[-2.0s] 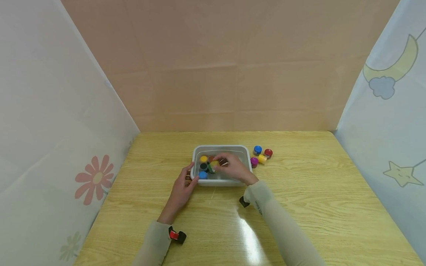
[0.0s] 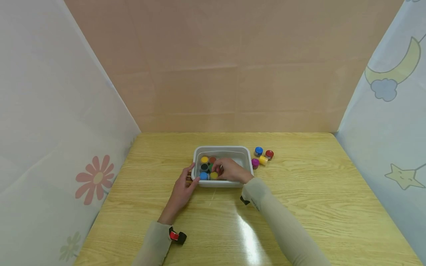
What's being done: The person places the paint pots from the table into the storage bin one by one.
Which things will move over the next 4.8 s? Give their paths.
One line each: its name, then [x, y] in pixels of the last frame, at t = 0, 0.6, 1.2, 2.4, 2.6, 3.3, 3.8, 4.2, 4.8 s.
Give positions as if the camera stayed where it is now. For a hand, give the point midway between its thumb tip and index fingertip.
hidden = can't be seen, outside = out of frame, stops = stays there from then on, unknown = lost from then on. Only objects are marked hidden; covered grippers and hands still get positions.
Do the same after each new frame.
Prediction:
right hand: [217, 178] [216, 178] [218, 175] [270, 155] [271, 158] [268, 163] [265, 163] [267, 163] [271, 158]

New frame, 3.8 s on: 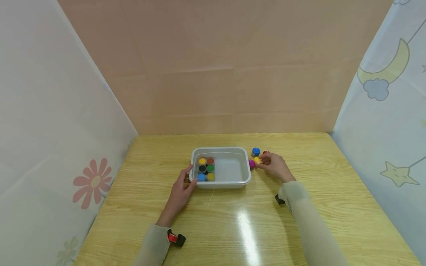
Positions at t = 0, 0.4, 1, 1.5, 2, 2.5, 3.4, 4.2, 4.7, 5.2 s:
bright yellow paint pot: [257, 160] [259, 161] [262, 157] [257, 153] [251, 152] [242, 152] [226, 152] [219, 157] [219, 160] [219, 162]
right hand: [262, 163] [264, 163] [268, 158] [264, 152] [257, 151] [247, 152] [231, 151] [224, 156] [223, 159] [223, 161]

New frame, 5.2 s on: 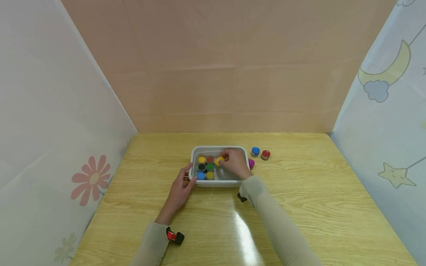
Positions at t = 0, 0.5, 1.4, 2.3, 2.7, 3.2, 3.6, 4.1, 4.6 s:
red paint pot: [266, 154] [266, 154] [266, 154] [266, 154] [266, 154] [266, 154] [267, 154] [270, 151] [271, 147]
right hand: [222, 160] [222, 162] [222, 161] [264, 144] [270, 150] [268, 154] [268, 155] [271, 152] [271, 146]

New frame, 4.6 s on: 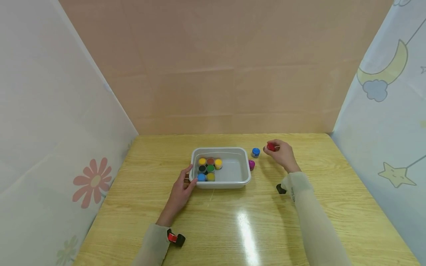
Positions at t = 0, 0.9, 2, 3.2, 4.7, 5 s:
red paint pot: [270, 147] [260, 143] [244, 146] [231, 155] [221, 168] [220, 168]
right hand: [271, 146] [261, 142] [247, 146] [233, 155] [221, 169] [221, 170]

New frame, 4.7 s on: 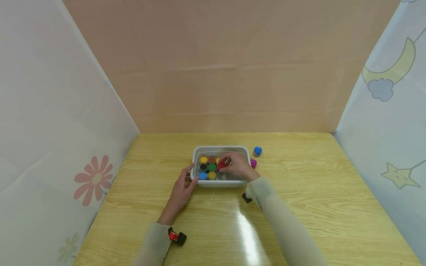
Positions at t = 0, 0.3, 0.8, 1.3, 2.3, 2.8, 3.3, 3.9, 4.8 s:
magenta paint pot: [254, 163] [254, 163] [254, 163] [254, 163] [254, 163] [254, 163] [253, 163] [257, 160] [262, 147]
right hand: [223, 169] [222, 169] [222, 169] [221, 170] [246, 150] [256, 158] [254, 165] [258, 163] [263, 148]

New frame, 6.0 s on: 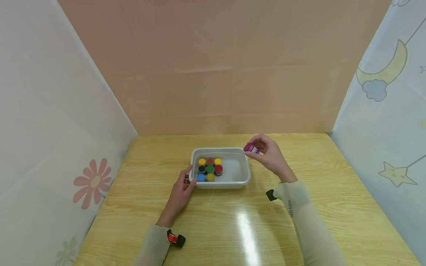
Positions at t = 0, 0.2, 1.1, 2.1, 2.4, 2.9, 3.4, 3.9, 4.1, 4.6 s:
magenta paint pot: [250, 149] [248, 149] [239, 154] [222, 168] [220, 171] [220, 174] stops
right hand: [252, 149] [249, 148] [241, 154] [223, 170] [220, 173] [220, 177] [221, 179] [221, 180] [220, 180] [226, 164]

